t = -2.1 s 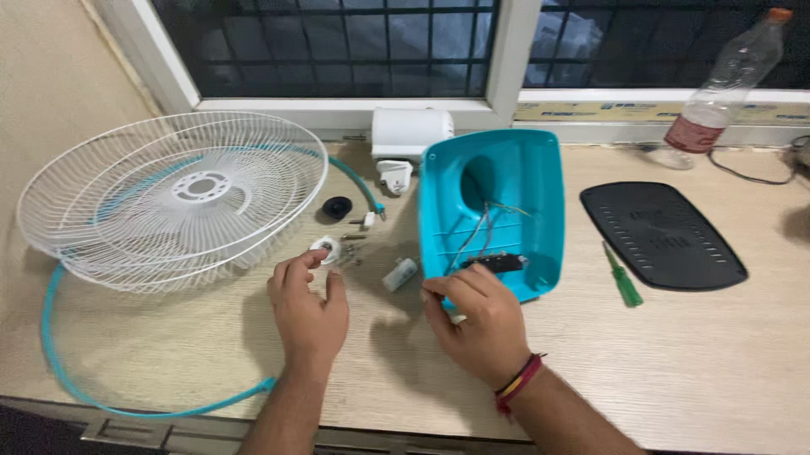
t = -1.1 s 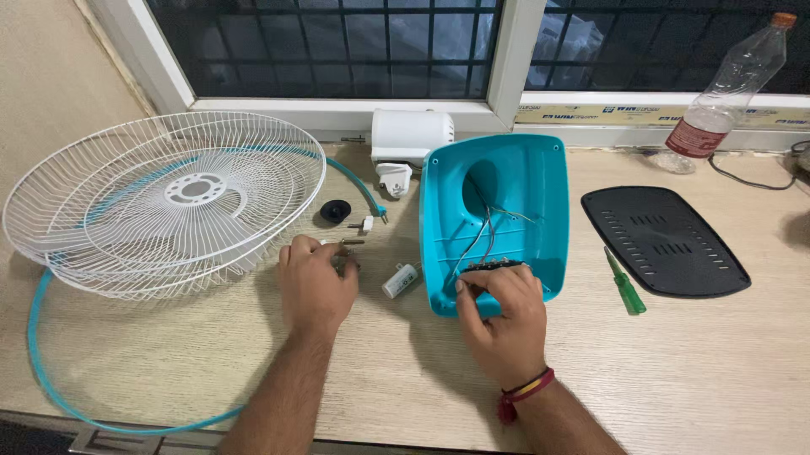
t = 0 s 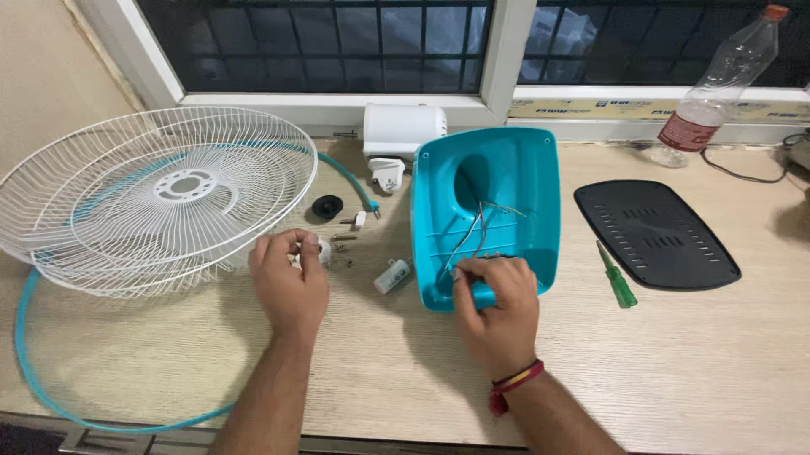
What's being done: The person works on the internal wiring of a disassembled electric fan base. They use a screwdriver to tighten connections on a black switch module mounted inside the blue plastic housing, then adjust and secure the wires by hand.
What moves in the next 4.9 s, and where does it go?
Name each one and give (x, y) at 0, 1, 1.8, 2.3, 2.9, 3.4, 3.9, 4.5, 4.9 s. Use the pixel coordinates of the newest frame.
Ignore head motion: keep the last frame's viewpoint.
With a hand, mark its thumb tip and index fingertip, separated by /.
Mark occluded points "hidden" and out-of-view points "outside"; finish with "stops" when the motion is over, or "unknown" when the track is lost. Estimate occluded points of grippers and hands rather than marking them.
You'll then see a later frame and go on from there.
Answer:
left hand: (313, 237)/(311, 240) (430, 278)/(417, 263) (448, 286)/(447, 266) (449, 284)/(450, 269) (450, 281)/(448, 270) (445, 284)/(452, 269) (450, 285)/(452, 272) (445, 285)/(450, 266) (454, 278)/(459, 271)
right hand: (457, 275)/(458, 270) (473, 282)/(477, 276) (462, 295)/(467, 288) (462, 291)/(463, 286) (464, 288)/(467, 286) (461, 282)/(466, 280) (463, 283)/(465, 280) (465, 280)/(470, 284) (466, 278)/(469, 285)

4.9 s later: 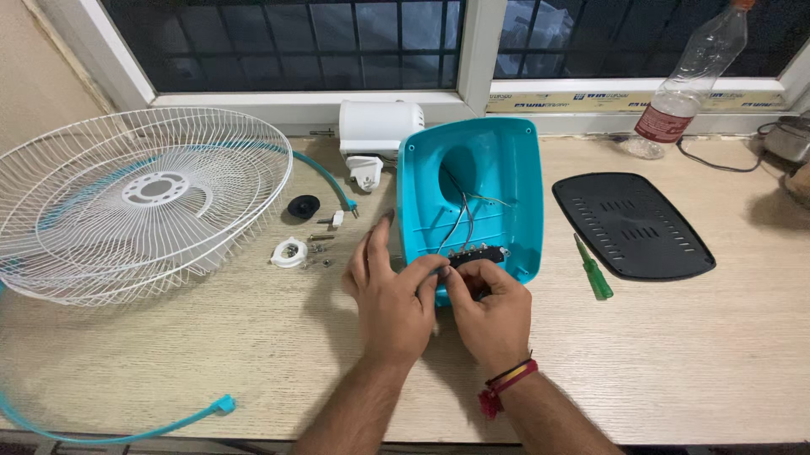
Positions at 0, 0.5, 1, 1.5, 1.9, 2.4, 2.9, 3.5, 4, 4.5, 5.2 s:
green screwdriver: (592, 268) (592, 268) (592, 268) (592, 268) (594, 271) (589, 271) (508, 277) (500, 299) (491, 305) (475, 305) (462, 275)
right hand: (448, 273)/(451, 279) (448, 274)/(452, 281) (448, 272)/(452, 279) (471, 269)/(470, 273) (582, 273)/(592, 261) (583, 280)/(589, 268) (520, 296)/(506, 266) (497, 301)/(492, 287) (486, 308)/(483, 294) (466, 308)/(468, 291) (465, 286)/(475, 287)

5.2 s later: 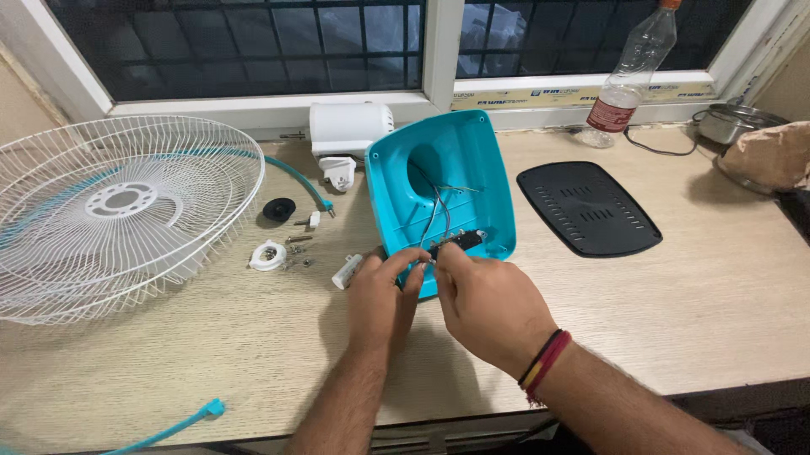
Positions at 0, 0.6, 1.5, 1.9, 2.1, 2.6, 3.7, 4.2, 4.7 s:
green screwdriver: (438, 262) (454, 277) (462, 280) (460, 277) (452, 270) (447, 264) (453, 266) (466, 271) (469, 267)
left hand: (423, 269)/(423, 257) (426, 272)/(426, 259) (428, 270)/(425, 257) (427, 270)/(422, 261) (426, 272)/(422, 261) (424, 272)/(422, 260) (415, 269)/(381, 231) (418, 272)/(405, 246) (418, 271)/(408, 257)
right hand: (442, 273)/(451, 274) (456, 287)/(464, 287) (451, 279)/(465, 274) (453, 280)/(465, 273) (452, 271)/(466, 278) (451, 263)/(466, 265) (461, 272)/(474, 269) (460, 274)/(473, 254) (469, 274)/(466, 265)

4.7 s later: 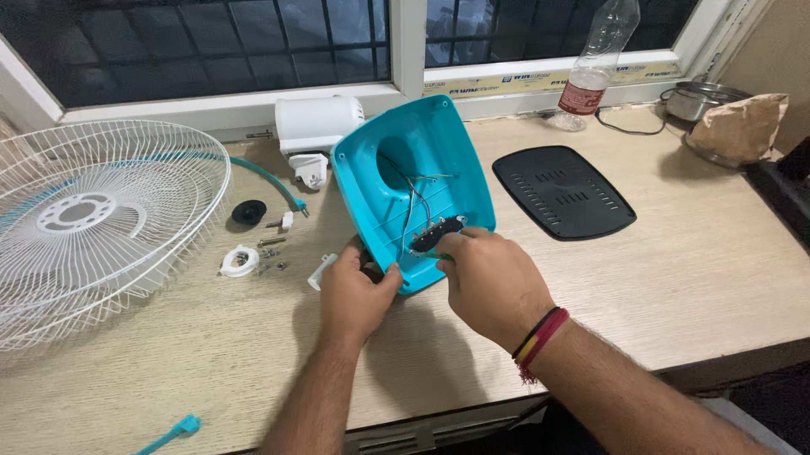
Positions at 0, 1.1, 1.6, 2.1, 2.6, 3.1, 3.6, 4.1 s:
green screwdriver: (443, 258) (430, 263) (435, 271) (425, 262) (419, 258) (421, 256) (423, 254) (437, 253)
left hand: (395, 265)/(384, 252) (403, 254)/(389, 246) (398, 250)/(388, 244) (399, 254)/(385, 232) (401, 250)/(391, 243) (393, 243)/(387, 246) (393, 238)/(388, 239) (410, 241)/(397, 227)
right hand: (445, 265)/(442, 256) (434, 266)/(435, 271) (437, 277)/(432, 270) (441, 279)/(428, 257) (446, 280)/(423, 252) (434, 288)/(438, 275) (443, 281)/(443, 280) (457, 269)/(460, 273)

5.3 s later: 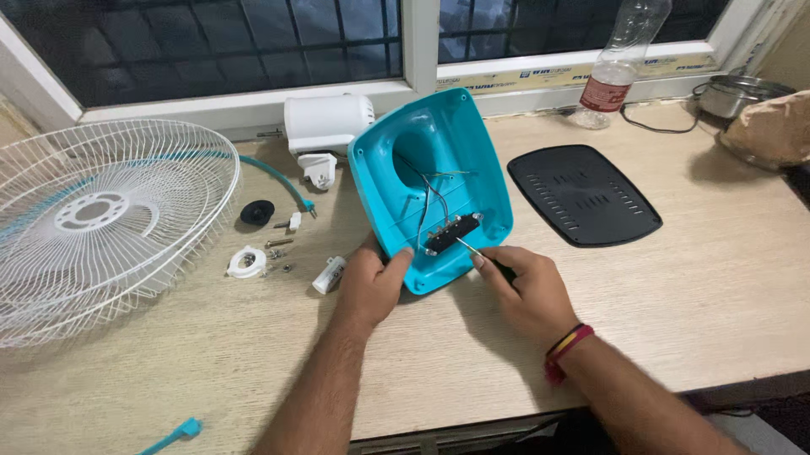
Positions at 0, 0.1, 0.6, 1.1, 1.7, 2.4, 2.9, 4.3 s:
green screwdriver: (490, 262) (485, 267) (457, 284) (458, 281) (436, 264) (433, 267) (440, 265) (433, 262)
right hand: (477, 259)/(473, 254) (477, 271)/(469, 254) (451, 289)/(453, 282) (449, 286)/(450, 275) (449, 278)/(452, 275) (459, 292)/(458, 294) (446, 277)/(444, 275) (439, 272)/(444, 285)

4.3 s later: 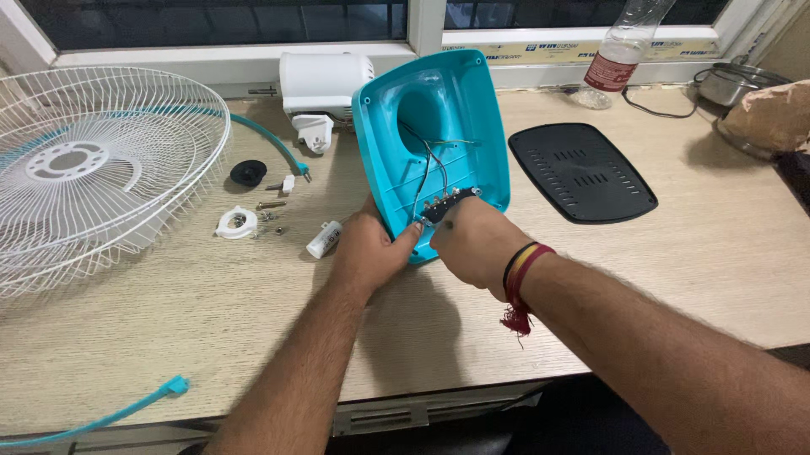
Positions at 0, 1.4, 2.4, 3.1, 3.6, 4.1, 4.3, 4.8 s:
green screwdriver: (437, 227) (535, 214) (539, 232) stops
white cylindrical capacitor: (324, 239) (324, 239) (276, 241) (316, 217) stops
left hand: (418, 226)/(399, 194) (423, 236)/(399, 202) (242, 247)/(250, 233) (320, 238)/(299, 222) (227, 248)/(235, 232) (243, 246)/(244, 240) (237, 242)/(240, 240) (336, 237)/(330, 235)
right hand: (440, 240)/(444, 254) (534, 227)/(534, 206) (459, 234)/(467, 188) (455, 235)/(467, 190) (460, 230)/(472, 186) (459, 233)/(471, 188) (461, 233)/(474, 187) (457, 231)/(466, 204)

